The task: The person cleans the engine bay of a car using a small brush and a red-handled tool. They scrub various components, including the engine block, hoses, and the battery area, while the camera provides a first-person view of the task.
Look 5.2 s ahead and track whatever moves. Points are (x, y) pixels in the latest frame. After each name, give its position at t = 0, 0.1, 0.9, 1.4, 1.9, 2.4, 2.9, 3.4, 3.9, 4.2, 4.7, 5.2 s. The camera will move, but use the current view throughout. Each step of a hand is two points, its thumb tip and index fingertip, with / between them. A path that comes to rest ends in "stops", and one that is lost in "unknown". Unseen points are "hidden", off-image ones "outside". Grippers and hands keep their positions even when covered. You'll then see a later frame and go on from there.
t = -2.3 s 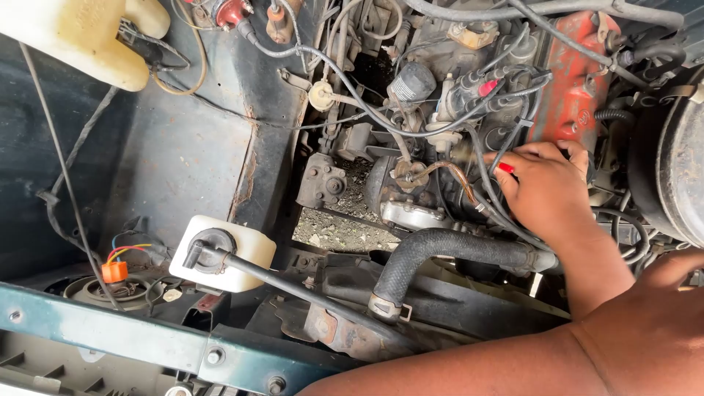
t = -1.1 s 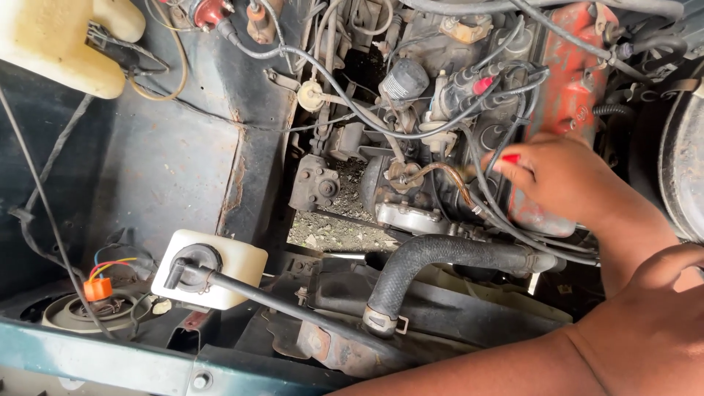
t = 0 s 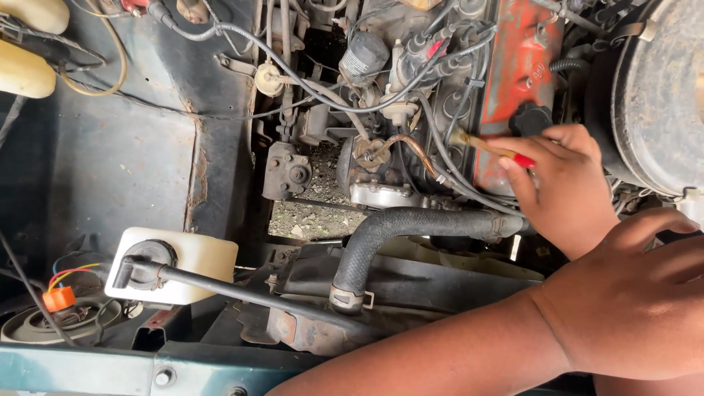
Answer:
wooden paintbrush with red tip: (493, 148) (488, 153) (521, 173) (681, 142) (628, 146) (632, 161) (605, 171) (633, 147) (603, 158) (559, 180) (594, 180) (567, 190)
slim red-handled tool with dark head: hidden hidden outside (668, 157) (562, 172) (554, 149) (548, 151) (546, 166) (538, 150) (557, 121) (548, 132) (538, 140)
left hand: (696, 288)/outside outside outside (640, 158)/(682, 127) (572, 169)/(568, 173) (564, 151)/(563, 145) (562, 150)/(550, 149) (544, 175)/(536, 175) (538, 168)/(527, 164) (568, 130)/(574, 101) (550, 146)/(539, 132) (540, 152)/(525, 142)
right hand: (504, 162)/(494, 142) (496, 165)/(492, 152) (538, 154)/(515, 162) (698, 126)/(643, 139) (667, 127)/(642, 124) (653, 142)/(617, 152) (605, 150)/(611, 178) (662, 128)/(625, 139) (613, 144)/(593, 155) (557, 173)/(555, 188) (602, 155)/(605, 183) (567, 179)/(573, 199)

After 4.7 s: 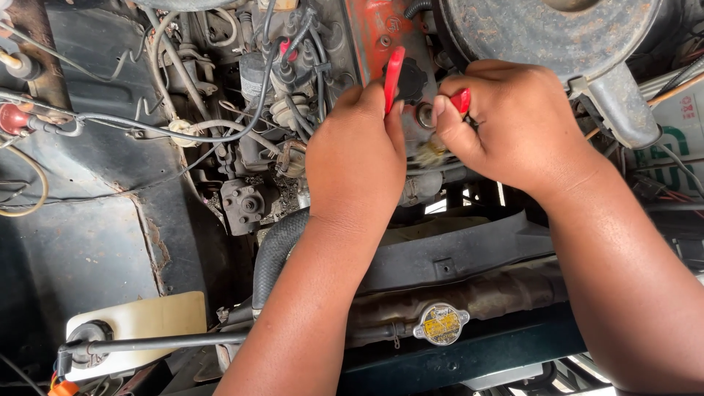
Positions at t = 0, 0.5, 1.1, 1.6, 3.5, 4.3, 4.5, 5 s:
wooden paintbrush with red tip: (448, 123) (433, 141) (538, 16) (556, 8) hidden outside (560, 14) (446, 75)
slim red-handled tool with dark head: (391, 93) (397, 101) (422, 111) (442, 126) (430, 137) (444, 146) (444, 149) (433, 140)
left hand: (397, 107)/(386, 96) (400, 114)/(391, 107) (423, 123)/(424, 114) (436, 137)/(452, 114) (431, 134)/(451, 112) (436, 146)/(463, 124) (432, 150)/(457, 132) (427, 144)/(440, 123)
right hand: (437, 99)/(464, 120) (424, 132)/(447, 146) (568, 1)/(531, 26) outside/(544, 6) unknown

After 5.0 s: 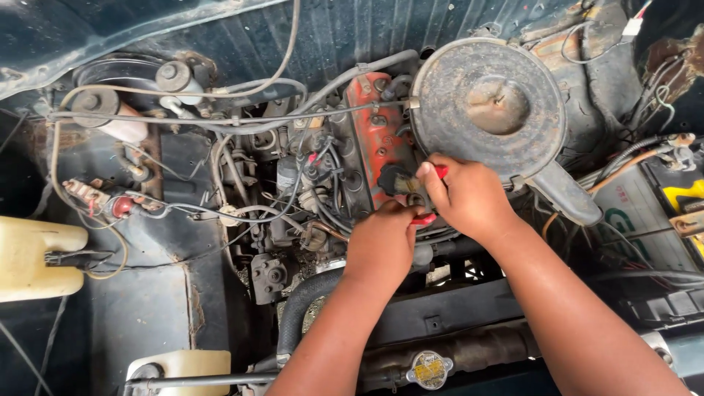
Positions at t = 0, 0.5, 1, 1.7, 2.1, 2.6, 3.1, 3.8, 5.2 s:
wooden paintbrush with red tip: (420, 178) (436, 179) (429, 189) (433, 198) (437, 174) (428, 178) (521, 107) (514, 119) (497, 126)
slim red-handled tool with dark head: (417, 221) (415, 207) (412, 206) (406, 206) (409, 210) (400, 205) (418, 216) (421, 214) (427, 230)
left hand: (412, 224)/(421, 209) (415, 212)/(415, 202) (413, 208)/(413, 199) (407, 204)/(410, 192) (403, 213)/(411, 200) (405, 206)/(409, 198) (413, 222)/(423, 206) (416, 219)/(423, 203) (433, 223)/(442, 209)
right hand: (428, 165)/(432, 170) (426, 174)/(442, 196) (418, 186)/(436, 204) (425, 177)/(440, 200) (441, 166)/(441, 175) (429, 167)/(434, 180) (527, 113)/(515, 103) (537, 109)/(508, 112) (531, 122)/(496, 123)

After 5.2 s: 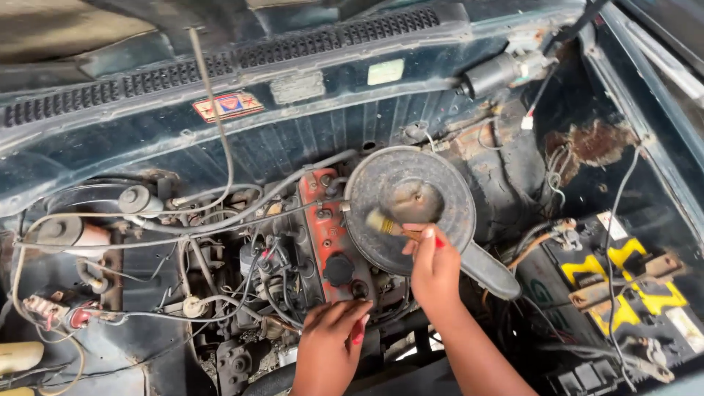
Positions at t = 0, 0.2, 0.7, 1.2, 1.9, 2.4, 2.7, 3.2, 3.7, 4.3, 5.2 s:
wooden paintbrush with red tip: (407, 232) (425, 221) (499, 87) (477, 79) (405, 89) (323, 125) (340, 121) (282, 139) (260, 143) (300, 134) (261, 145)
slim red-handled tool with dark head: (359, 326) (358, 326) (360, 328) (361, 328) (358, 318) (308, 307) (297, 309) (284, 312) (277, 312) stops
left hand: (363, 319)/(371, 304) (365, 320)/(371, 302) (363, 320)/(373, 304) (364, 319)/(375, 304) (360, 314)/(368, 297) (315, 300)/(320, 285) (302, 301)/(308, 285) (292, 301)/(297, 287) (281, 303)/(289, 289) stops
right hand: (429, 232)/(408, 227) (449, 220)/(429, 215) (522, 85)/(510, 80) (501, 67)/(485, 72) (415, 95)/(397, 93) (346, 123)/(329, 120) (341, 127)/(324, 119) (303, 138)/(286, 130) (282, 140)/(261, 139) (314, 139)/(298, 126) (280, 143)/(263, 137)

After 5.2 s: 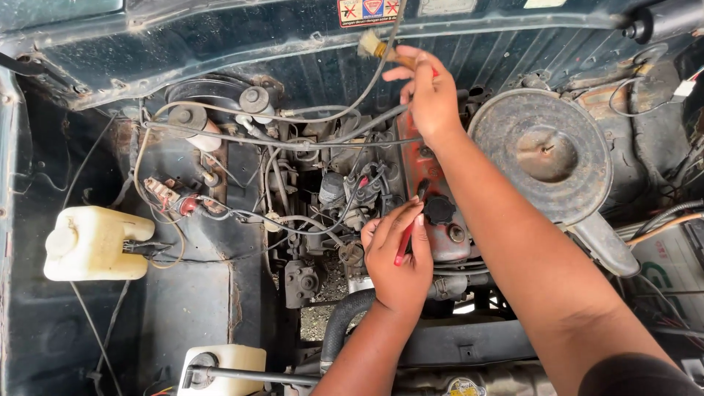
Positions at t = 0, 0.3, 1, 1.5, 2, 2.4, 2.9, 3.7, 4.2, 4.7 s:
wooden paintbrush with red tip: (400, 58) (381, 52) (379, 68) (444, 110) (482, 229) (494, 214) (490, 228) (512, 214) (518, 218) (488, 225)
slim red-handled tool with dark head: (409, 228) (407, 230) (406, 233) (411, 228) (450, 233) (434, 223) (447, 226) (439, 219) (440, 220) (419, 219)
left hand: (417, 219)/(425, 208) (414, 220)/(420, 209) (413, 219)/(419, 208) (418, 218)/(426, 208) (453, 234)/(455, 224) (445, 223)/(444, 212) (454, 234)/(449, 225) (476, 235)/(452, 233) (476, 240)/(451, 240) (449, 225)/(432, 228)
right hand: (427, 57)/(401, 50) (401, 52)/(383, 45) (413, 69)/(390, 60) (467, 98)/(439, 107) (495, 217)/(477, 227) (500, 201)/(492, 215) (493, 210)/(497, 230) (544, 193)/(501, 207) (555, 189)/(515, 212) (492, 211)/(490, 235)

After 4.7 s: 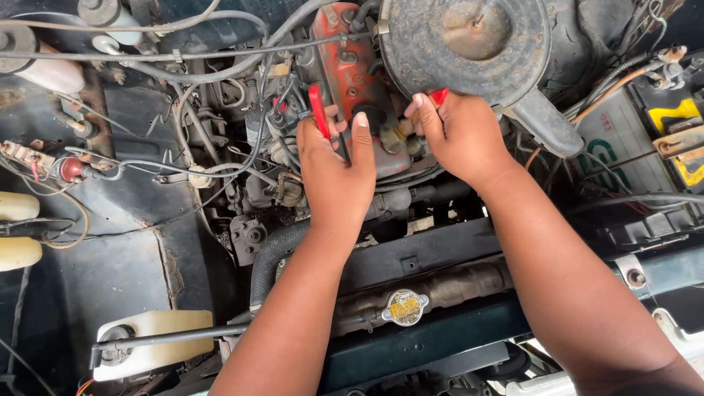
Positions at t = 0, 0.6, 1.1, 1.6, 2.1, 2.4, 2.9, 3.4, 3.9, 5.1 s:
wooden paintbrush with red tip: (414, 119) (405, 125) (423, 125) (422, 130) (419, 128) (412, 128) (404, 151) (417, 123) (413, 114) (404, 99)
slim red-handled tool with dark head: (321, 118) (321, 118) (324, 117) (325, 117) (334, 117) (342, 117) (342, 117) (346, 119) (353, 124) (355, 126)
left hand: (356, 118)/(341, 129) (359, 120)/(340, 133) (355, 119)/(340, 128) (357, 118)/(341, 123) (366, 120)/(345, 135) (369, 121)/(347, 132) (372, 122)/(346, 131) (354, 128)/(360, 119) (353, 128)/(358, 118) (359, 134)/(367, 132)
right hand: (414, 99)/(419, 132) (404, 107)/(414, 125) (413, 110)/(438, 132) (414, 113)/(440, 137) (404, 125)/(429, 148) (399, 125)/(426, 151) (394, 126)/(425, 157) (424, 97)/(413, 116) (408, 110)/(410, 107) (414, 95)/(406, 99)

